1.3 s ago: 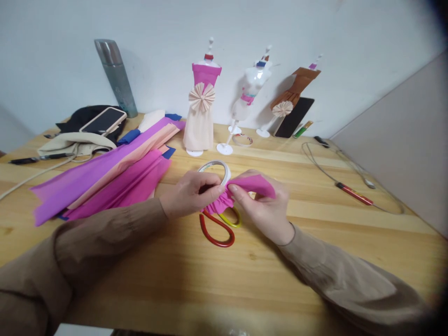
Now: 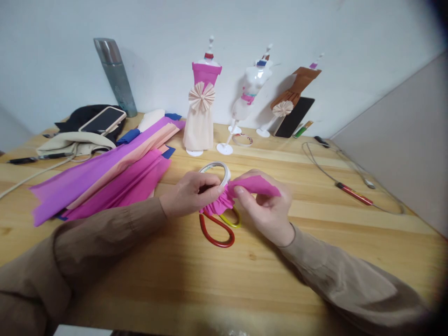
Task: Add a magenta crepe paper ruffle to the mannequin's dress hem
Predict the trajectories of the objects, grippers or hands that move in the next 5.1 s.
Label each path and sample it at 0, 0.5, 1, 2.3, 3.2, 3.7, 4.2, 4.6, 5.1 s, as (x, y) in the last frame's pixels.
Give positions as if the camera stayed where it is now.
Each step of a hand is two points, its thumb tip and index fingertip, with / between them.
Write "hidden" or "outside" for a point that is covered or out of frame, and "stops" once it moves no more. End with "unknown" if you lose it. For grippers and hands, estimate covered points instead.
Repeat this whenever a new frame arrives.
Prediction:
magenta crepe paper ruffle: (228, 194) (228, 194) (227, 195) (229, 196) (222, 195) (221, 188) (220, 188) (222, 190) (223, 192)
left hand: (222, 189)/(205, 198) (222, 189)/(204, 198) (221, 188)/(204, 197) (226, 193)/(208, 202) (224, 186)/(205, 199) (218, 181)/(205, 194) (214, 183)/(200, 193) (216, 188)/(199, 194) (216, 189)/(200, 195)
right hand: (234, 187)/(231, 191) (235, 185)/(241, 195) (232, 188)/(233, 192) (232, 188)/(237, 195) (231, 188)/(226, 193) (223, 196)/(221, 202) (227, 192)/(222, 196) (226, 186)/(225, 197) (226, 185)/(226, 199)

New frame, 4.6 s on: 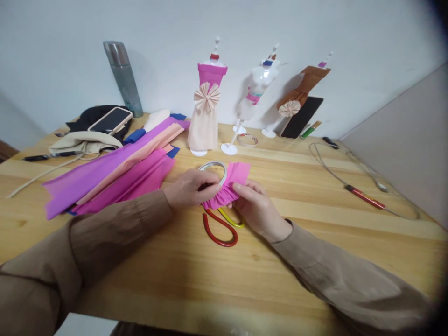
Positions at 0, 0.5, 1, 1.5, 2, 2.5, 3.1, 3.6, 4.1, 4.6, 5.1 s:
magenta crepe paper ruffle: (226, 189) (227, 191) (225, 188) (221, 183) stops
left hand: (220, 187)/(203, 192) (220, 189)/(204, 193) (220, 185)/(204, 192) (217, 177)/(202, 187) stops
right hand: (230, 186)/(229, 196) (230, 185)/(230, 199) (227, 188)/(226, 197) (218, 196)/(221, 199) (218, 193)/(222, 199) (229, 180)/(222, 199) (221, 189)/(221, 194) (223, 188)/(230, 191) stops

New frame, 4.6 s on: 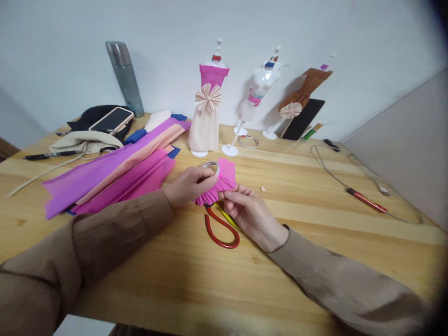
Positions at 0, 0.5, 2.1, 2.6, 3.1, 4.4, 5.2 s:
magenta crepe paper ruffle: (219, 185) (218, 186) (218, 188) (209, 219) (209, 227) (217, 219) (216, 217)
white tape roll: (209, 172) (208, 172) (211, 171) (216, 200) (216, 209) (220, 199) (220, 196)
red and yellow scissors: (223, 224) (226, 223) (238, 220) stops
left hand: (219, 177)/(205, 189) (218, 177)/(205, 189) (221, 179)/(210, 190) (216, 211)/(197, 208) (217, 219)/(196, 213) (218, 214)/(205, 213) (223, 209)/(207, 208)
right hand: (223, 192)/(225, 194) (225, 190)/(229, 194) (219, 201)/(221, 197) (237, 184)/(231, 183) (224, 212)/(223, 218) (228, 197)/(225, 203) (226, 202)/(239, 208)

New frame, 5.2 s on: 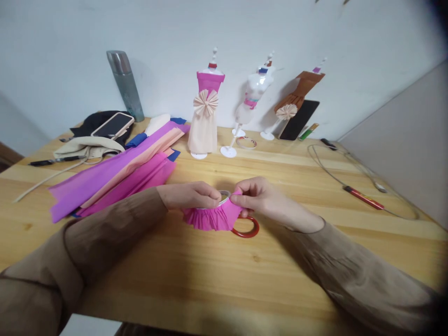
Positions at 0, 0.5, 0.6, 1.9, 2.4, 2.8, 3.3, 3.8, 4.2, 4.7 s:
magenta crepe paper ruffle: (216, 217) (220, 207) (222, 206) (233, 197) (231, 197) (229, 198) stops
white tape roll: (220, 197) (217, 185) (217, 183) (215, 176) (215, 176) stops
left hand: (223, 209)/(208, 208) (221, 200)/(204, 200) (221, 196)/(204, 198) (220, 193)/(209, 201) (218, 191)/(205, 196) stops
right hand: (226, 203)/(238, 208) (231, 194)/(238, 199) (234, 191)/(239, 198) (228, 192)/(236, 201) (229, 193)/(232, 195) (229, 195)/(232, 199) (230, 193)/(233, 198) (231, 192)/(233, 194) (230, 194)/(233, 197) (230, 193)/(233, 199)

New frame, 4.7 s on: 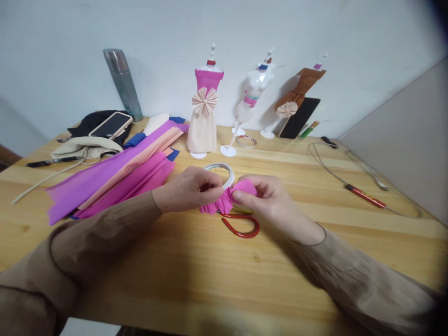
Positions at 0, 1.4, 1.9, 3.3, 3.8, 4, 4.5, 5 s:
magenta crepe paper ruffle: (227, 199) (225, 203) (224, 202) (225, 205) (220, 191) stops
left hand: (218, 191)/(202, 194) (220, 194)/(207, 201) (221, 192)/(205, 196) (223, 198)/(207, 202) (222, 183)/(204, 189) (222, 184)/(203, 190) (220, 185)/(203, 191) (217, 185)/(200, 189)
right hand: (230, 193)/(233, 200) (232, 190)/(239, 200) (234, 193)/(234, 202) (232, 192)/(237, 198) (231, 188)/(234, 191) (236, 183)/(233, 185) (230, 189)/(226, 191) (230, 193)/(228, 197)

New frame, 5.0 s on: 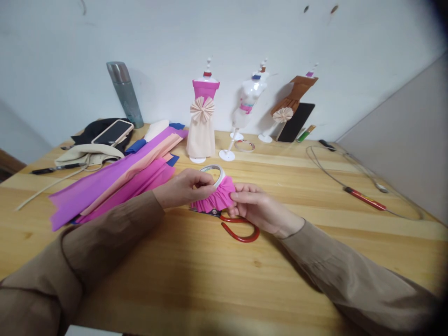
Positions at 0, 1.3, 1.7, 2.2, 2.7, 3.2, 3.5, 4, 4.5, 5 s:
right hand: (228, 197)/(227, 201) (215, 208)/(215, 203) (233, 198)/(225, 199) (227, 191)/(226, 197) (227, 193)/(235, 197) (228, 196)/(232, 195) (227, 193)/(231, 195) (225, 194)/(229, 197) (225, 195)/(231, 199) (224, 195)/(227, 199)

